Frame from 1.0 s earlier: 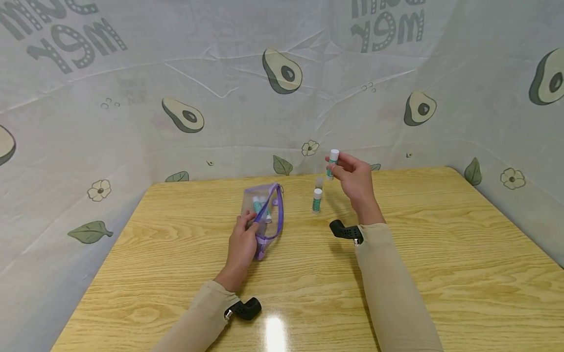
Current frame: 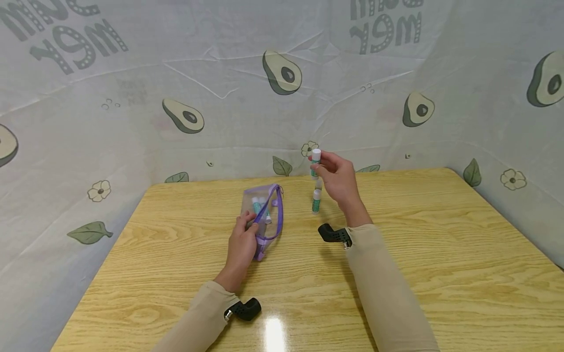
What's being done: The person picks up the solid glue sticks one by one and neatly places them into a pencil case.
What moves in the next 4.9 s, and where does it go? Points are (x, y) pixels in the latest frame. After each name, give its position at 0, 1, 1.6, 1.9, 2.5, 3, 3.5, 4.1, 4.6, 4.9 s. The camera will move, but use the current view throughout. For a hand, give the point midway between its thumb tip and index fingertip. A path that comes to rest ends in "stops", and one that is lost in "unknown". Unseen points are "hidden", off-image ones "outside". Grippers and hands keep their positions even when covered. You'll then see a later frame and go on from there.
green glue stick with white cap: (316, 163) (297, 167) (289, 171) (284, 174) (278, 185) (275, 193) (274, 197) (275, 199) (274, 202) (273, 204)
right hand: (318, 159) (300, 164) (293, 168) (289, 170) (284, 180) (281, 188) (282, 191) (283, 193) (281, 198) (280, 200)

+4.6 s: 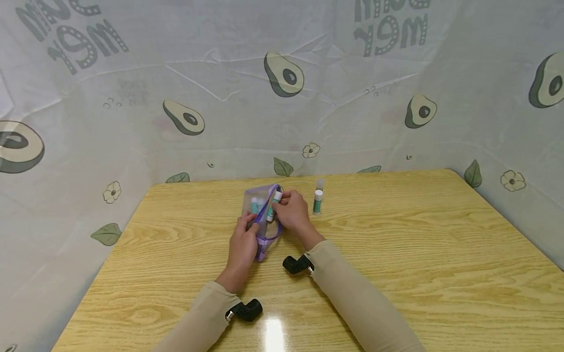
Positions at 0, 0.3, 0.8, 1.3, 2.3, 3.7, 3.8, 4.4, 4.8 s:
right hand: (282, 200) (281, 203) (281, 200) (281, 201) (281, 182) (324, 153) (325, 152) (331, 155) (329, 157)

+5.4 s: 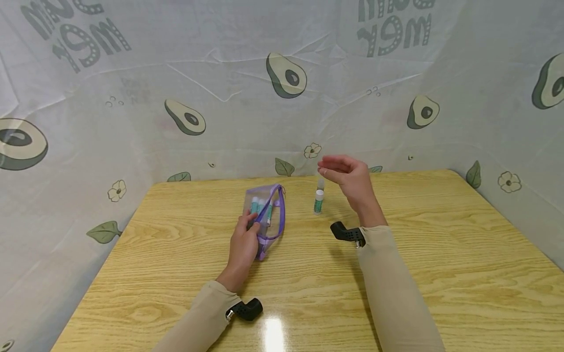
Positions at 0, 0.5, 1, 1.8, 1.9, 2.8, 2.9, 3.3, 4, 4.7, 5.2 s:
green glue stick with white cap: (319, 202) (319, 202) (319, 202) (317, 204) (316, 204) (303, 198) (301, 198) (295, 198) (287, 199) (283, 203) (279, 204)
right hand: (327, 164) (323, 174) (322, 186) (318, 198) (318, 199) (304, 192) (303, 191) (299, 190) (294, 190) (290, 194) (286, 196)

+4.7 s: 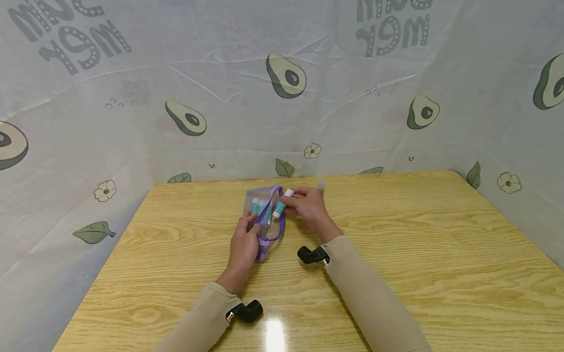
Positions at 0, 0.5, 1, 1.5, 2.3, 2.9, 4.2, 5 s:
green glue stick with white cap: (283, 203) (279, 205) (277, 207) (275, 209) (270, 215) (273, 217) stops
right hand: (290, 195) (286, 197) (284, 199) (281, 201) (275, 206) (279, 208) (281, 194) (293, 179)

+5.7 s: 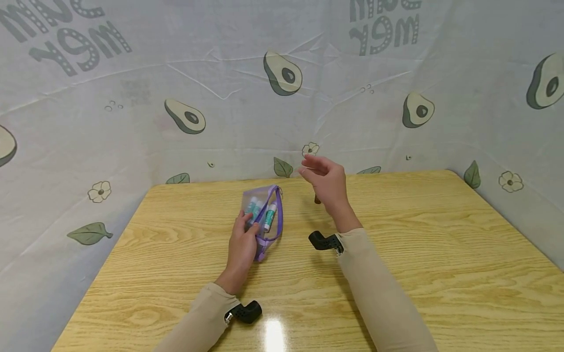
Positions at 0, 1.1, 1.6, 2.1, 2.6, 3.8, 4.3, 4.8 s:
brown glue stick with translucent cap: (317, 198) (317, 198) (317, 198) (317, 198) (318, 191) (311, 190) (306, 191) (302, 193)
right hand: (307, 163) (325, 163) (321, 174) (322, 181) (322, 184) (318, 181) (317, 182) (312, 184)

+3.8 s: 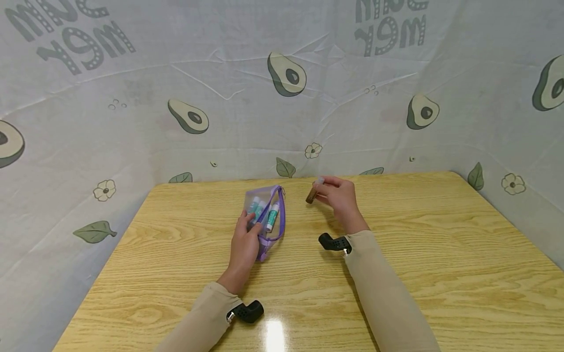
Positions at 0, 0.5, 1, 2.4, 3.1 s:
brown glue stick with translucent cap: (314, 191) (309, 192) (305, 193) (279, 206) (275, 209)
right hand: (321, 182) (320, 183) (315, 185) (288, 199) (283, 204)

